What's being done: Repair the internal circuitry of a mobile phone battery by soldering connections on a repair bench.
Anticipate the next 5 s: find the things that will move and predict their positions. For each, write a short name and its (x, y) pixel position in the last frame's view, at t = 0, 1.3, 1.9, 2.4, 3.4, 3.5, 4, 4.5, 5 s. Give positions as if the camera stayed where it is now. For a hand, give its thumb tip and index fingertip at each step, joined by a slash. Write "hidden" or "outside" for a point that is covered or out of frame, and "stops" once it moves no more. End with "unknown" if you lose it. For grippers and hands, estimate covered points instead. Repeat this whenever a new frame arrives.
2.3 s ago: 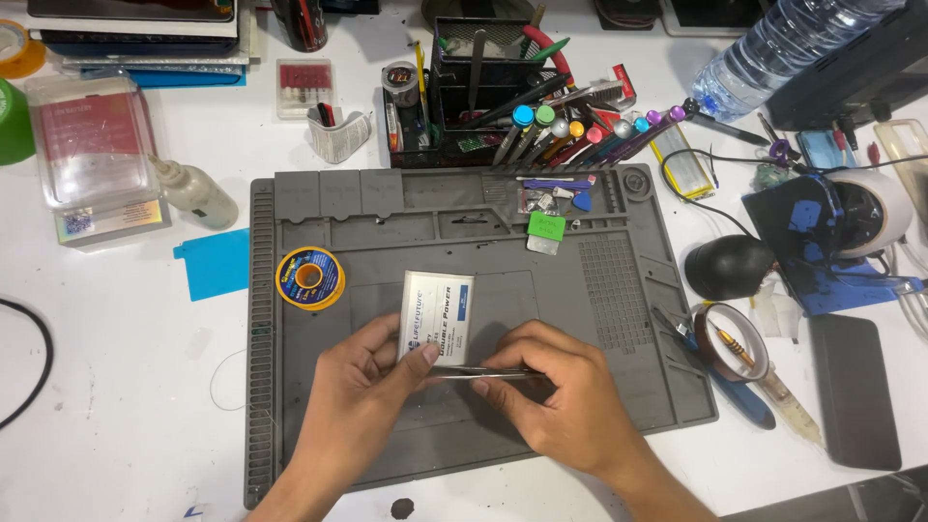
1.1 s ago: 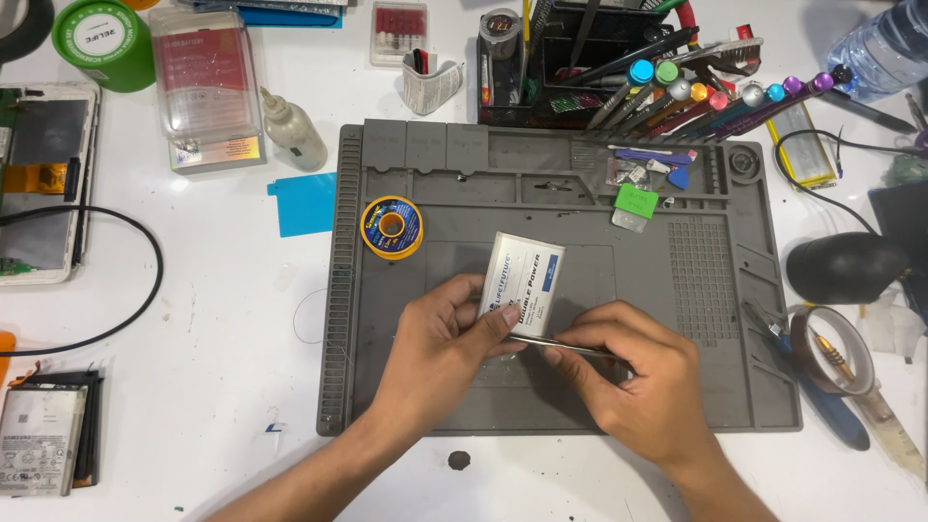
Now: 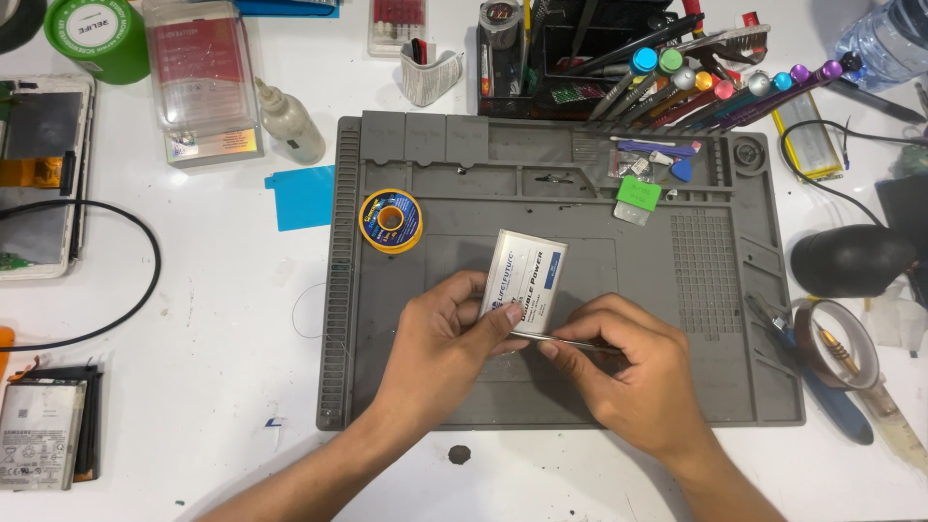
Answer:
left hand: (518, 308)/(523, 293) (508, 294)/(522, 294) (508, 297)/(521, 291) (518, 304)/(528, 302) (516, 305)/(527, 305) (515, 304)/(525, 306) (512, 301)/(527, 296) (501, 289)/(515, 289) (513, 299)/(527, 296)

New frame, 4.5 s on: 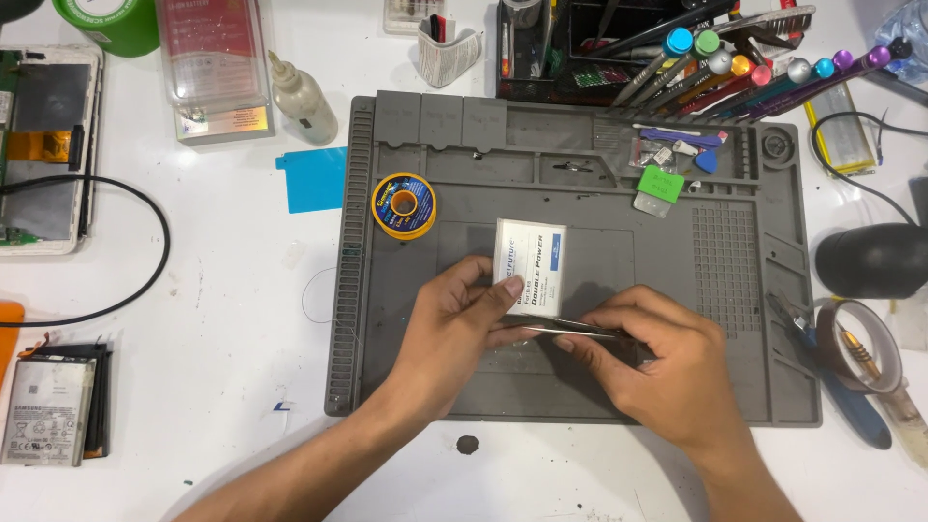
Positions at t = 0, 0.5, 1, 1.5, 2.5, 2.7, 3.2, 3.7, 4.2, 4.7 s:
white phone battery with flex cable: (529, 270) (543, 279) (549, 284) (541, 286) (550, 287) (548, 289) (552, 293) (546, 295) (543, 291) (554, 294)
metal tweezers: (580, 331) (578, 337) (579, 340) (577, 343) (578, 342) (577, 342) (579, 346) (574, 347) (572, 345) (620, 370)
left hand: (518, 279)/(531, 279) (530, 289)/(544, 287) (534, 296)/(544, 301) (528, 293)/(542, 294) (533, 298)/(545, 301) (531, 298)/(542, 302) (536, 303)/(547, 305) (533, 301)/(543, 309) (534, 300)/(542, 303) (539, 300)/(548, 308)
right hand: (561, 340)/(580, 329) (561, 346)/(579, 334) (558, 342)/(573, 337) (558, 340)/(590, 346) (563, 348)/(584, 339) (558, 346)/(582, 342) (556, 348)/(582, 347) (561, 346)/(589, 349) (561, 351)/(591, 343) (572, 363)/(634, 320)

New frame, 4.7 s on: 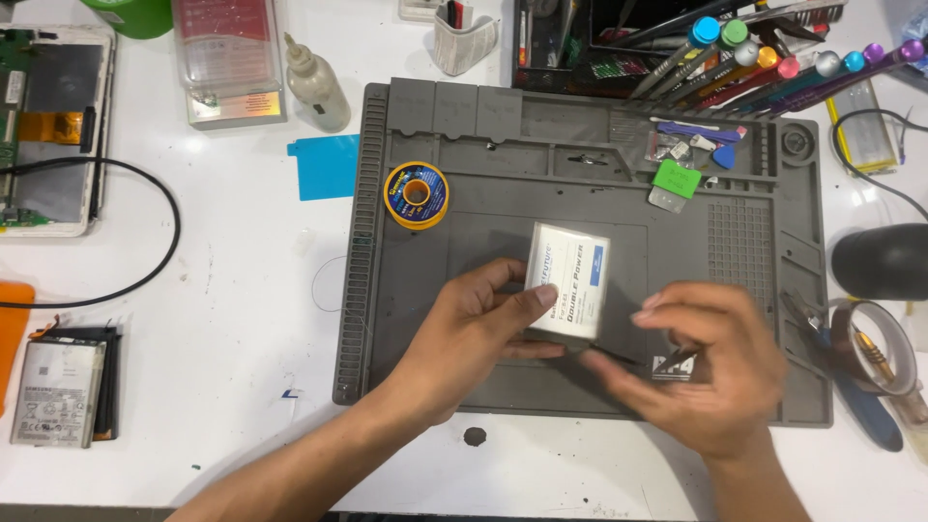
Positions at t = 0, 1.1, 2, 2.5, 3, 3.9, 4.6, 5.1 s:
white phone battery with flex cable: (566, 284) (608, 349) (600, 344) (587, 311) (565, 352) (605, 340) (612, 320) (606, 322)
metal tweezers: (631, 362) (692, 331) (754, 308) (679, 287) (642, 351) (661, 386) (678, 323) (688, 284)
left hand: (550, 290)/(558, 299) (592, 349)/(582, 331) (575, 320)/(581, 329) (568, 318)/(571, 310) (577, 363)/(608, 326) (575, 357)/(567, 364) (576, 346)/(562, 364) (571, 350)/(570, 367)
right hand: (581, 354)/(646, 312) (631, 361)/(638, 341) (692, 369)/(693, 290) (602, 340)/(645, 320) (609, 365)/(624, 352) (631, 367)/(638, 367) (668, 356)/(664, 376) (618, 315)/(618, 260)

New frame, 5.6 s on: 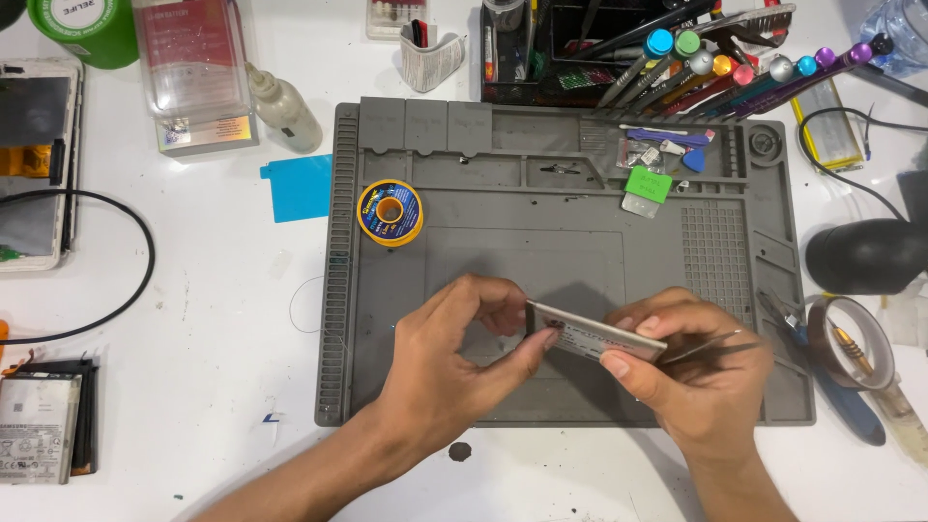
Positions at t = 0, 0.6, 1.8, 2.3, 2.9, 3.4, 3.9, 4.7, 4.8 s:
white phone battery with flex cable: (592, 334) (594, 339) (593, 342) (575, 356) (566, 374) (568, 370) (564, 372) (552, 339) (550, 323)
metal tweezers: (710, 349) (721, 354) (666, 338) (637, 359) (641, 429) (645, 417) (633, 398) (615, 369) (578, 363)
left hand: (551, 330)/(520, 314) (526, 327)/(527, 307) (552, 339)/(541, 314) (521, 321)/(521, 313) (521, 335)/(523, 318) (526, 345)/(520, 328) (524, 341)/(511, 322) (491, 309)/(490, 305) (497, 311)/(495, 308)
right hand: (610, 360)/(644, 338) (614, 368)/(655, 350) (600, 356)/(617, 328) (575, 372)/(591, 348) (565, 379)/(587, 372) (574, 383)/(594, 368) (566, 383)/(588, 366) (629, 384)/(635, 369) (601, 354)/(590, 343)

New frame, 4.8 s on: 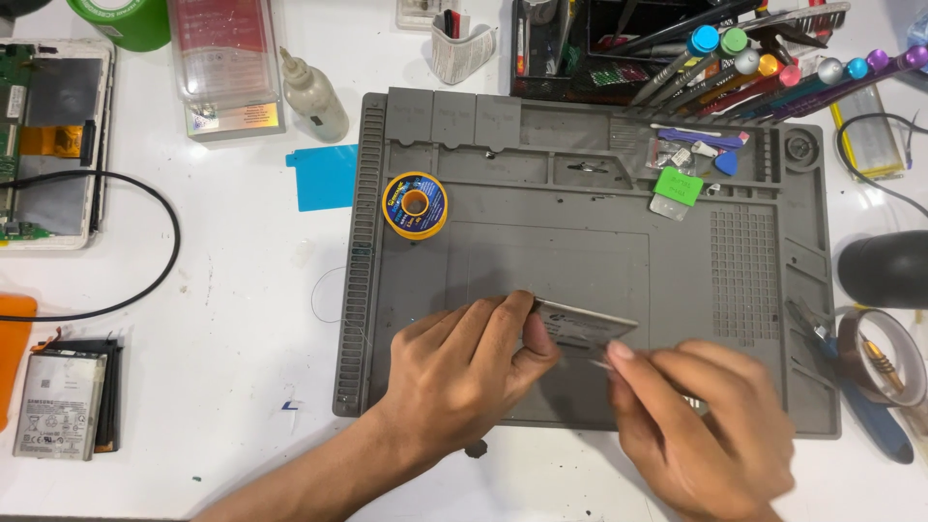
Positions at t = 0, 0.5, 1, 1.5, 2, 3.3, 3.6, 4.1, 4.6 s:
white phone battery with flex cable: (580, 325) (575, 322) (564, 340) (574, 360) (571, 352) (581, 349) (593, 358) (594, 366) (580, 302)
metal tweezers: (606, 367) (578, 344) (589, 340) (613, 328) (635, 337) (624, 358) (645, 366) (624, 353) (604, 340)
left hand: (526, 311)/(523, 307) (544, 321)/(534, 321) (558, 332)/(547, 316) (574, 340)/(565, 316) (572, 339)/(563, 314) (558, 340)/(583, 339) (564, 341)/(582, 344) (577, 347)/(586, 340) (605, 381)/(558, 244)
right hand: (631, 358)/(619, 347) (588, 344)/(587, 334) (598, 339)/(595, 331) (615, 330)/(617, 320) (604, 328)/(605, 323) (613, 355)/(612, 342) (611, 360)/(611, 348) (607, 356)/(602, 346) (607, 343)/(615, 337)

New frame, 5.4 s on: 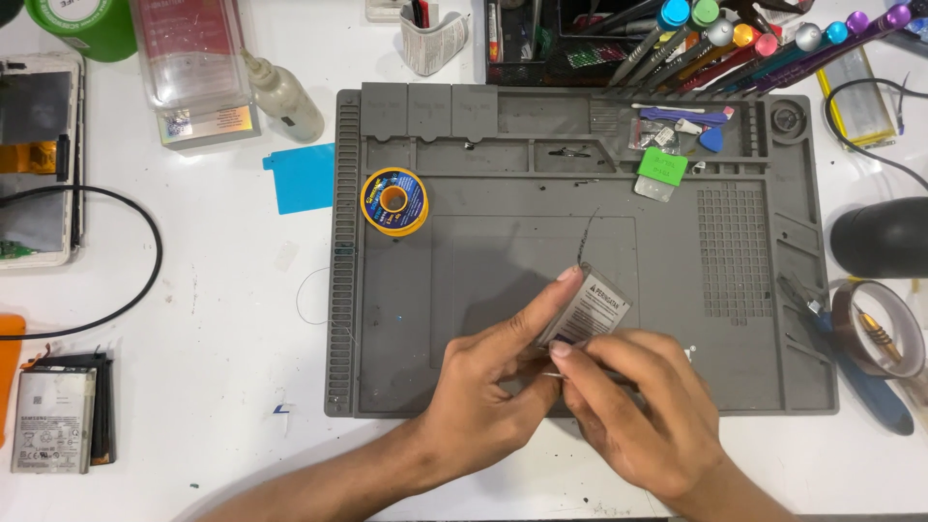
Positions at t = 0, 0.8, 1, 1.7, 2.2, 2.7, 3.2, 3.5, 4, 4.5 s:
white phone battery with flex cable: (584, 315) (596, 328) (594, 326) (579, 313) (573, 316) (570, 312) (563, 315) (566, 311) (563, 317) (584, 336)
metal tweezers: (555, 376) (550, 390) (553, 383) (556, 360) (550, 365) (551, 364) (547, 376) (552, 373) (555, 359) (669, 347)
left hand: (548, 368)/(570, 280) (558, 377)/(571, 297) (557, 377)/(571, 294) (549, 357)/(560, 292) (540, 356)/(547, 298) (540, 351)/(545, 302) (532, 360)/(543, 301) (539, 355)/(547, 294) (535, 358)/(545, 299) (563, 356)/(567, 290)
right hand: (573, 376)/(564, 347) (582, 368)/(559, 365) (570, 377)/(562, 354) (566, 359)/(563, 344) (560, 364)/(559, 350) (558, 364)/(559, 345) (562, 375)/(556, 356) (570, 372)/(564, 349) (563, 366)/(560, 344) (606, 349)/(619, 318)

